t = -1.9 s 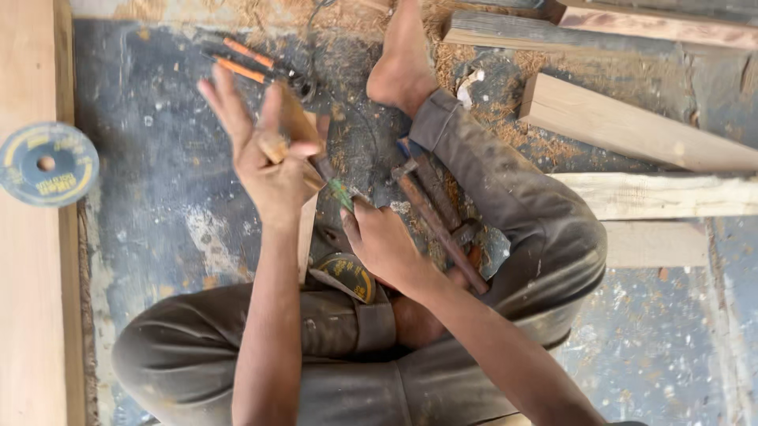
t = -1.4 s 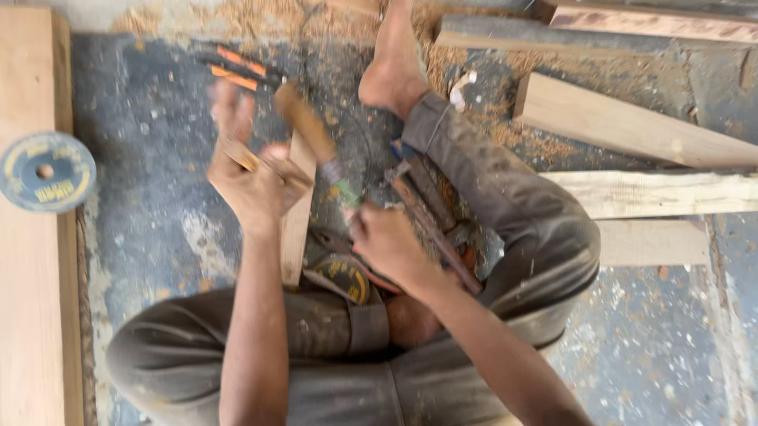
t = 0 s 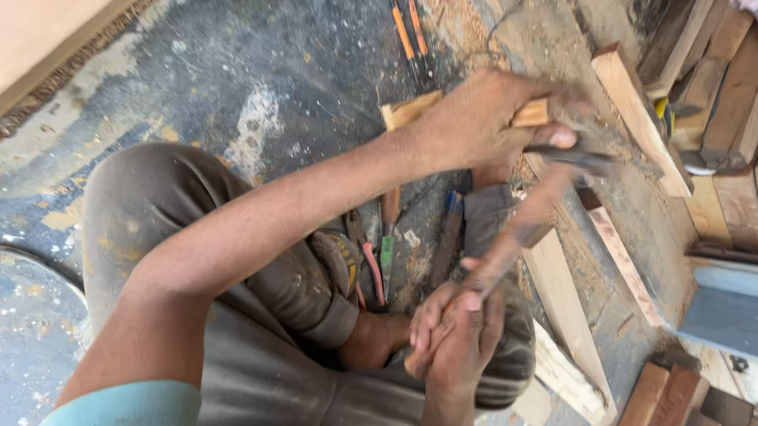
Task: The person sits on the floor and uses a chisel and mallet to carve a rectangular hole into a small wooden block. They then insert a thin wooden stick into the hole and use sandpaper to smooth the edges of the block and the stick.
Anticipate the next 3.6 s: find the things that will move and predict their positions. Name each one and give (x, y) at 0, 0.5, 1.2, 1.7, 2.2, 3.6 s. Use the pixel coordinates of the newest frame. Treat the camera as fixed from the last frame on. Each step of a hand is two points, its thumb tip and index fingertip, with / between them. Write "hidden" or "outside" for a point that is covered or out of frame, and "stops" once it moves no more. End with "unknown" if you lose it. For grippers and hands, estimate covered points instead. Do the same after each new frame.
hammer with wooden handle: (507, 246) (440, 232) (509, 276) (488, 261) (443, 250) (423, 252)
square wooden block with a hole: (529, 114) (527, 105) (414, 177) (387, 116) hidden hidden
left hand: (570, 147)/(590, 105) (578, 126)/(584, 97) (558, 84)/(516, 88) (569, 118)/(523, 139) (586, 143)/(540, 155) (569, 160)/(564, 146)
right hand: (464, 284)/(455, 255) (434, 270)/(433, 242) (477, 339)/(465, 294) (438, 305)/(430, 274) (436, 268)/(421, 243) (427, 292)/(404, 288)

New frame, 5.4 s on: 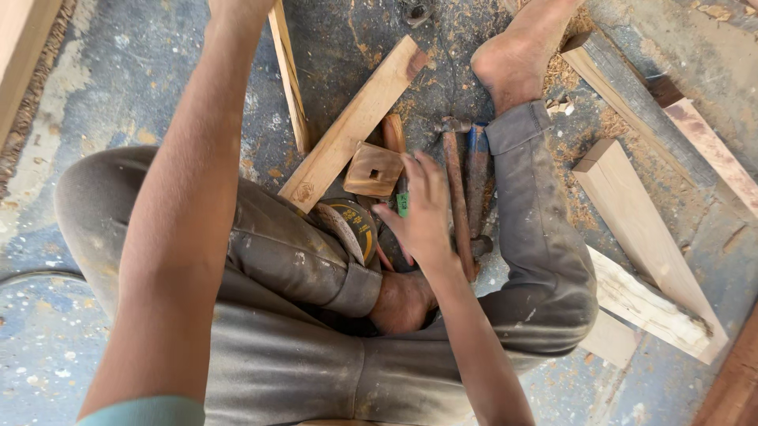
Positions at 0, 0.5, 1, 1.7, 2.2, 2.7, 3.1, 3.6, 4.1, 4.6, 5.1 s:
square wooden block with a hole: (373, 172) (399, 179) (453, 227) (424, 178) (334, 113) (362, 170) (368, 172) (290, 57) (344, 70) (402, 205) (402, 205)
flexible sandpaper disc: (349, 231) (349, 231) (349, 231) (349, 231) (349, 231) (349, 231) (349, 231) (349, 231) (418, 215) (411, 191) (396, 200)
right hand: (380, 209)/(410, 163) (391, 210)/(438, 156) (413, 260)/(468, 234) (370, 249)/(386, 194) (430, 241)/(411, 214) (402, 238)/(390, 219) (400, 240)/(388, 225) (379, 214)/(378, 197) (420, 213)/(410, 188) (443, 194)/(427, 175) (400, 199)/(416, 192)

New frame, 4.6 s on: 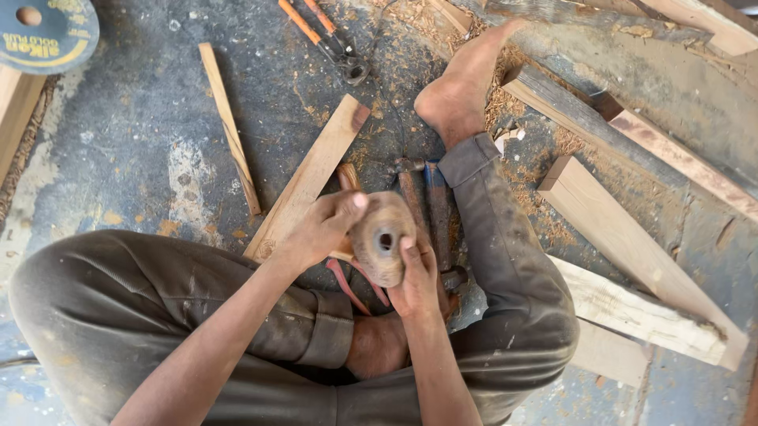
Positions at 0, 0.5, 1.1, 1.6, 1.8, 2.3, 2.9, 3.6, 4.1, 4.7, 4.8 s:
flexible sandpaper disc: (385, 240) (374, 252) (393, 275) (394, 298) (393, 302) (351, 304) (358, 264) (382, 256) (388, 251) (404, 299) (420, 310)
left hand: (368, 201)/(369, 204) (379, 234)/(355, 228) (382, 230)/(361, 259) (372, 221)/(415, 231) (384, 234)/(446, 228) (345, 224)/(343, 235) (344, 171)/(355, 178) (357, 162)/(366, 165) (368, 163)/(379, 168) (389, 193)/(404, 201) (403, 213)/(414, 198)
right hand: (411, 240)/(397, 223) (370, 251)/(386, 242) (414, 258)/(411, 263) (421, 248)/(411, 231) (417, 250)/(431, 215) (351, 272)/(361, 263) (374, 220)/(375, 232) (405, 216)/(400, 247) (418, 202)/(397, 217) (510, 66)/(502, 65) (556, 5)/(551, 6)

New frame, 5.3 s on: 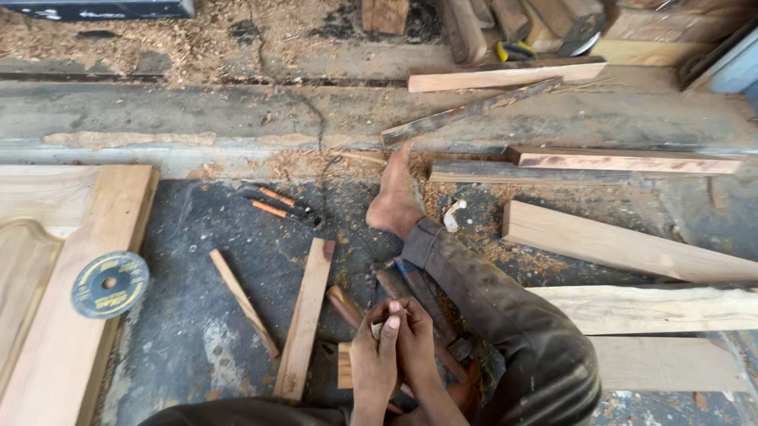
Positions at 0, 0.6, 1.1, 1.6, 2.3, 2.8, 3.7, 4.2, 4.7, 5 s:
thin wooden stick: (245, 303) (245, 303) (245, 303) (245, 303) (245, 303) (245, 303) (280, 311) (238, 328) (217, 340) (222, 328)
flexible sandpaper disc: (381, 337) (358, 347) (354, 347) (401, 330) (395, 356) (409, 344) (330, 352) (355, 404) outside (338, 357)
left hand: (392, 313)/(386, 305) (338, 323)/(349, 316) (325, 318)/(347, 313) (308, 303)/(316, 302) (367, 372)/(339, 323) (277, 286)/(238, 287) (312, 305)/(328, 306) (257, 298)/(278, 304) (244, 297)/(266, 306) (258, 295)/(283, 303)
right hand: (399, 303)/(394, 300) (353, 360)/(351, 362) (354, 357)/(355, 356) (401, 334)/(408, 319) (402, 363)/(403, 338) (416, 349)/(417, 338) (325, 382)/(350, 320) outside/(360, 375) outside/(321, 425) (345, 395)/(357, 365)

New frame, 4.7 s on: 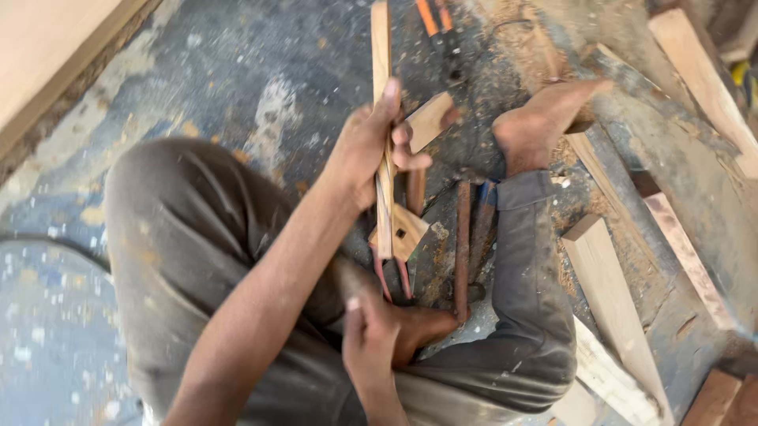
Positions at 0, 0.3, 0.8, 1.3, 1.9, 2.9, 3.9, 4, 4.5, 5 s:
thin wooden stick: (383, 133) (394, 121) (399, 143) (419, 139) (458, 173) (454, 174) (466, 178) (424, 132) (448, 148) (438, 129)
flexible sandpaper disc: (358, 282) (426, 227) (400, 244) (399, 260) (483, 226) (471, 201) (427, 257) (422, 221) (429, 222) (424, 207)
left hand: (383, 80)/(395, 114) (397, 93)/(411, 125) (405, 104)/(432, 129) (423, 126)/(442, 155) (475, 194)/(463, 195) (460, 209)/(442, 207) (466, 172)/(439, 188) (443, 144)/(428, 169) (455, 150)/(428, 169) (447, 138)/(421, 159)
right hand: (363, 294)/(362, 268) (417, 269)/(435, 246) (378, 273)/(409, 225) (388, 263)/(410, 219) (535, 253)/(507, 227) (444, 241)/(502, 177) (410, 243)/(435, 214) (395, 254)/(430, 217) (410, 244)/(432, 219) (416, 239)/(430, 218)

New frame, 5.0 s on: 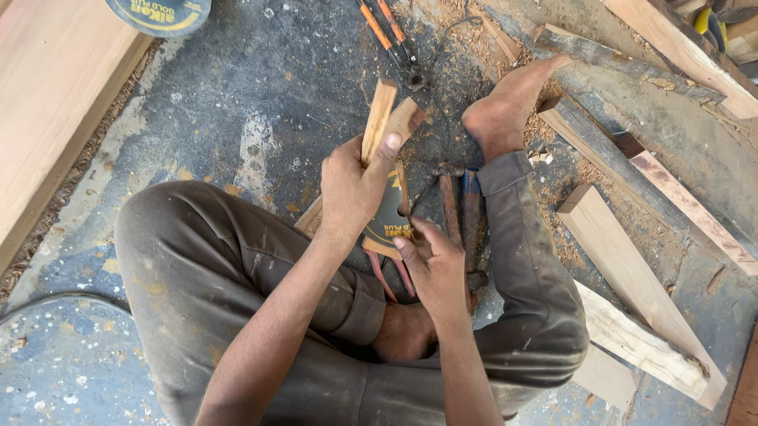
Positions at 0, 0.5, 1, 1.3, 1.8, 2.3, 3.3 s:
thin wooden stick: (374, 136) (374, 188) (383, 162) (374, 139) (358, 108) (308, 148) (314, 145)
flexible sandpaper disc: (393, 211) (414, 209) (402, 238) (404, 218) (483, 325) (456, 238) (431, 237)
half piece of sandpaper disc: hidden hidden hidden hidden (363, 203) (329, 190) (338, 180)
left hand: (397, 142)/(383, 167) (406, 153)/(404, 160) (409, 158)/(399, 166) (398, 136)/(383, 141) (374, 113)/(348, 123) (326, 103)/(324, 122) (322, 103)/(331, 112)
right hand: (391, 242)/(402, 220) (437, 222)/(424, 206) (430, 216)/(412, 207) (404, 225)/(411, 221) (487, 290)/(470, 269) (472, 234)/(462, 209) (446, 235)/(426, 211)

